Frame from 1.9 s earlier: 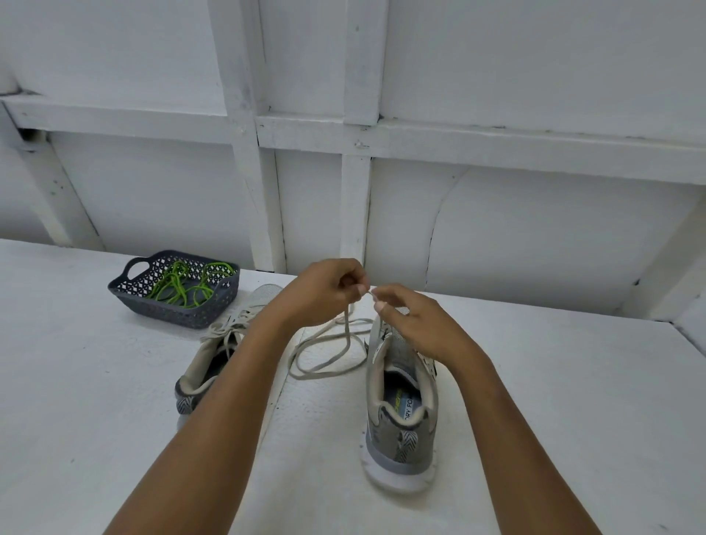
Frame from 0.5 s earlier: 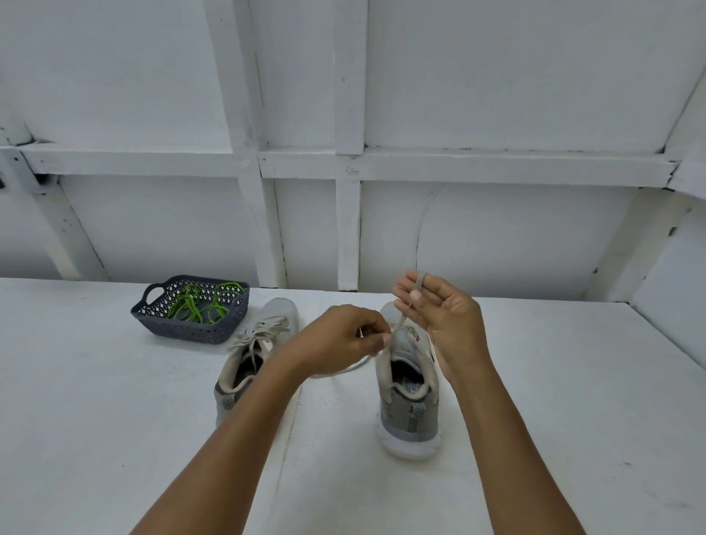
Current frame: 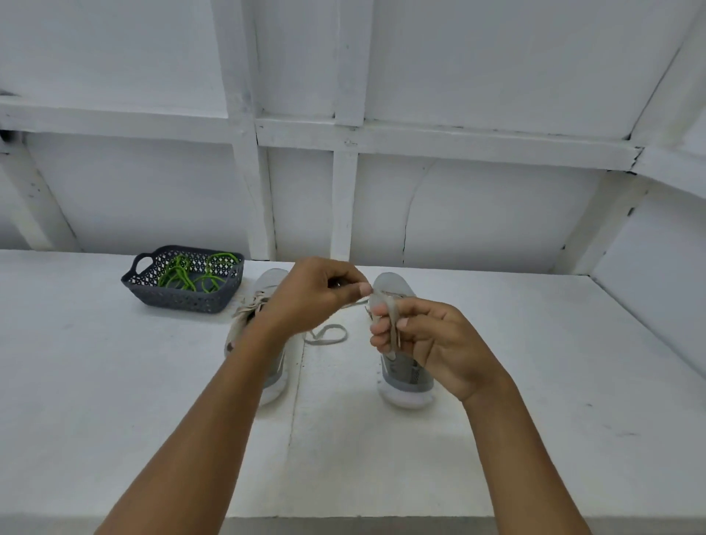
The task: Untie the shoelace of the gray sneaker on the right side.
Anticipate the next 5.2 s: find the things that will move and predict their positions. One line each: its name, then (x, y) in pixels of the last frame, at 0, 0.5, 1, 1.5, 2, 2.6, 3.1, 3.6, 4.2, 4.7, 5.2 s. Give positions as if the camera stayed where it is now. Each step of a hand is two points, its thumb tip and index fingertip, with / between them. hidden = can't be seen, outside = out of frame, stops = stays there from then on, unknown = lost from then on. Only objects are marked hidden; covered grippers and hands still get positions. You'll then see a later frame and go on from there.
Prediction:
beige shoelace: (388, 320) (394, 324) (394, 322) (390, 343) (435, 344) (428, 335) (422, 351) (420, 368) (431, 386) (536, 396) (605, 463)
left hand: (369, 287)/(368, 291) (377, 341)/(382, 344) (369, 337)/(376, 343) (388, 295)/(394, 294) (410, 380)/(409, 385) (409, 391)/(405, 396) (393, 366)/(389, 372) (397, 333)/(396, 333) (422, 326)/(424, 331) (525, 423)/(529, 435) (590, 433)/(615, 446)
right hand: (395, 324)/(372, 312) (405, 325)/(383, 305) (415, 329)/(385, 303) (403, 346)/(380, 343) (449, 333)/(427, 327) (452, 318)/(422, 313) (455, 326)/(409, 332) (445, 333)/(402, 360) (455, 353)/(417, 381) (570, 385)/(525, 390) (624, 445)/(618, 468)

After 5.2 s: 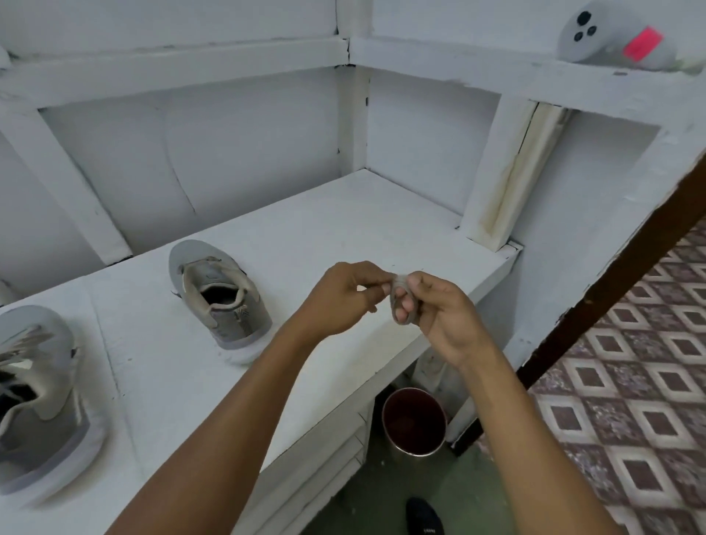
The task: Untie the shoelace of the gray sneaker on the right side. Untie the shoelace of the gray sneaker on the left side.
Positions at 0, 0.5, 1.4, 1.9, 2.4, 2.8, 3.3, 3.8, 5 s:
beige shoelace: (403, 299) (460, 310) (454, 382) hidden hidden hidden hidden hidden hidden
left hand: (384, 285)/(401, 284) (456, 295)/(458, 306) (430, 274)/(425, 272) (364, 239)/(369, 238) (111, 271)/(125, 270) outside outside outside outside
right hand: (402, 279)/(402, 298) (471, 290)/(459, 298) (462, 331)/(467, 336) (418, 242)/(413, 256) (202, 242)/(196, 260) (45, 302)/(39, 310) outside outside/(1, 333) outside/(6, 327)

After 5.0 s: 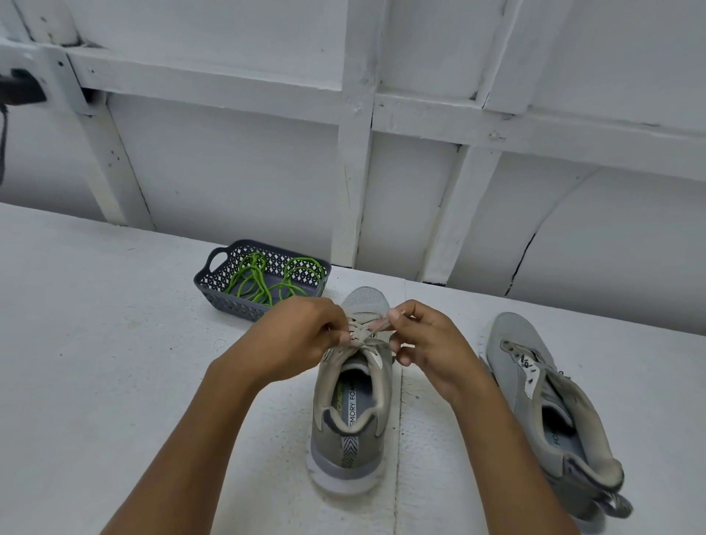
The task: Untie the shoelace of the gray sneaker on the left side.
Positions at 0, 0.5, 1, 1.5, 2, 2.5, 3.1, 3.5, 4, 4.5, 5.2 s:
beige shoelace: (362, 333) (358, 333) (357, 339) (362, 327) (357, 329) (365, 337) (366, 338) (362, 338) (365, 337) (390, 342) (385, 352)
gray sneaker: (352, 395) (352, 395) (352, 395) (352, 395) (352, 395) (352, 395) (352, 395) (352, 395) (356, 398) (377, 401) (388, 417)
left hand: (349, 332)/(346, 333) (297, 271)/(305, 287) (330, 306)/(325, 316) (337, 321)/(326, 332) (335, 317)/(334, 302) (367, 358)/(367, 350) (318, 285)/(293, 297) (336, 295)/(323, 335) (361, 352)/(340, 332) (375, 342)/(350, 351) (380, 361)/(360, 375)
right hand: (386, 312)/(389, 324) (405, 312)/(408, 324) (378, 330)/(377, 324) (424, 291)/(420, 298) (382, 324)/(382, 312) (369, 338)/(368, 351) (447, 294)/(451, 302) (395, 321)/(405, 335) (370, 358)/(392, 354) (407, 353)/(423, 368) (382, 377)/(380, 364)

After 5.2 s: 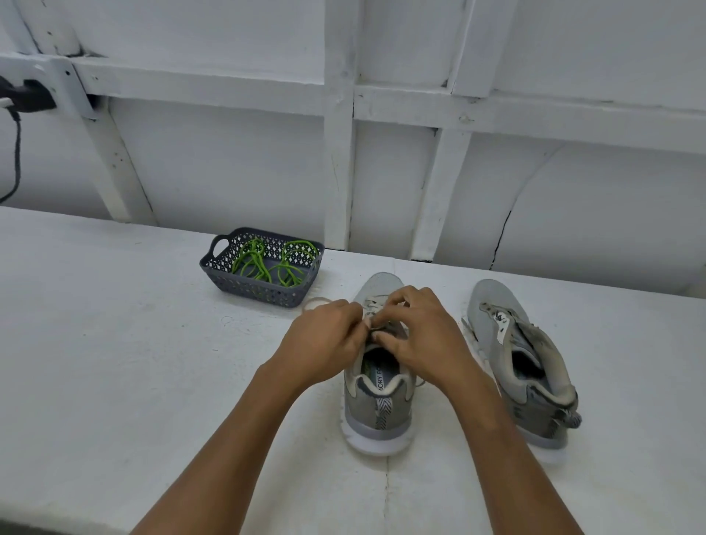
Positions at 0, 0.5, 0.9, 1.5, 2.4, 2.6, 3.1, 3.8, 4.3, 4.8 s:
beige shoelace: (373, 312) (386, 318) (379, 311) (382, 317) (392, 316) (396, 314) (381, 308) (385, 302) (393, 310) (393, 310)
left hand: (368, 319)/(351, 332) (368, 316)/(349, 338) (370, 316)/(349, 341) (364, 318)/(352, 343) (380, 325)/(386, 316) (393, 329)/(389, 326) (362, 306)/(368, 296) (369, 266)/(366, 277) (399, 327)/(396, 326) (383, 310)/(387, 318)
right hand: (371, 333)/(369, 323) (413, 298)/(417, 305) (373, 321)/(373, 324) (376, 327)/(376, 325) (395, 303)/(413, 307) (394, 321)/(414, 331) (395, 318)/(414, 335) (404, 316)/(417, 337) (400, 316)/(415, 336) (399, 321)/(408, 336)

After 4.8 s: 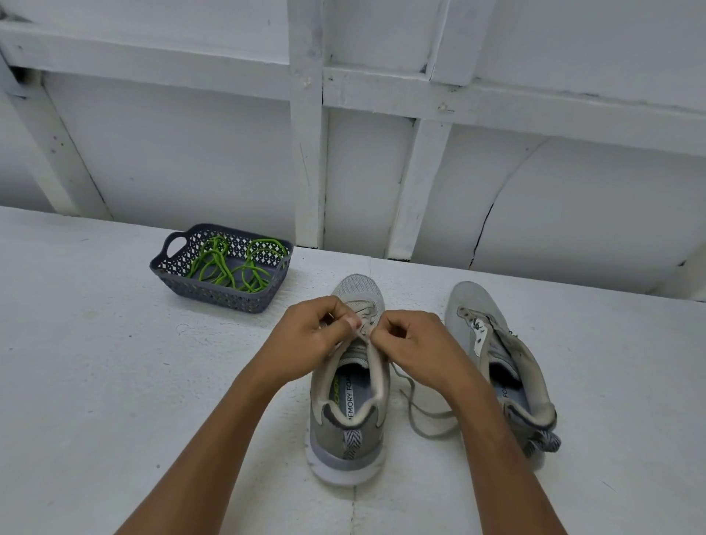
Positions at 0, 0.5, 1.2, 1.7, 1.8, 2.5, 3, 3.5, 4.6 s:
beige shoelace: (363, 321) (362, 319) (355, 319) (355, 318) (355, 319) (340, 320) (348, 322) (356, 319) (355, 320)
left hand: (352, 321)/(356, 330) (352, 320)/(349, 329) (324, 321)/(326, 290) (328, 323)/(301, 346) (324, 324)/(304, 350) (334, 326)/(316, 352) (329, 327)/(315, 352) (332, 326)/(314, 352) (342, 326)/(336, 324)
right hand: (370, 332)/(380, 349) (362, 327)/(380, 335) (369, 329)/(380, 329) (381, 327)/(394, 346) (385, 330)/(395, 347) (344, 323)/(344, 325) (337, 326)/(338, 323) (357, 284)/(366, 294) (362, 316)/(388, 315)

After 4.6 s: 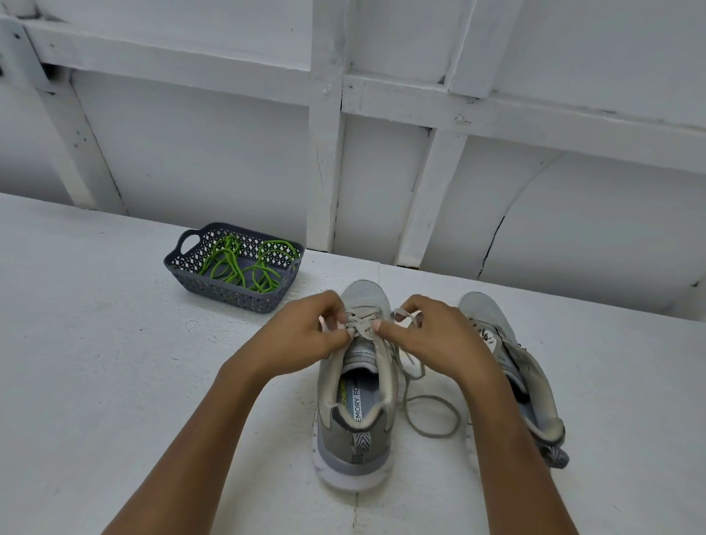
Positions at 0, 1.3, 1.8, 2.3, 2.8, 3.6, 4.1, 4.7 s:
beige shoelace: (364, 324) (387, 330) (367, 323) (379, 323) (362, 323) (362, 323) (351, 321) (353, 320)
left hand: (351, 330)/(345, 328) (394, 333)/(402, 312) (358, 259)/(356, 267) (382, 298)/(381, 306) (328, 304)/(328, 295) (330, 326)/(321, 346) (336, 326)/(325, 340) (334, 327)/(328, 342)
right hand: (372, 321)/(398, 322) (404, 336)/(404, 359) (402, 336)/(406, 359) (402, 334)/(403, 358) (385, 325)/(397, 335) (395, 335)/(400, 336) (348, 326)/(347, 332) (348, 329)/(345, 328)

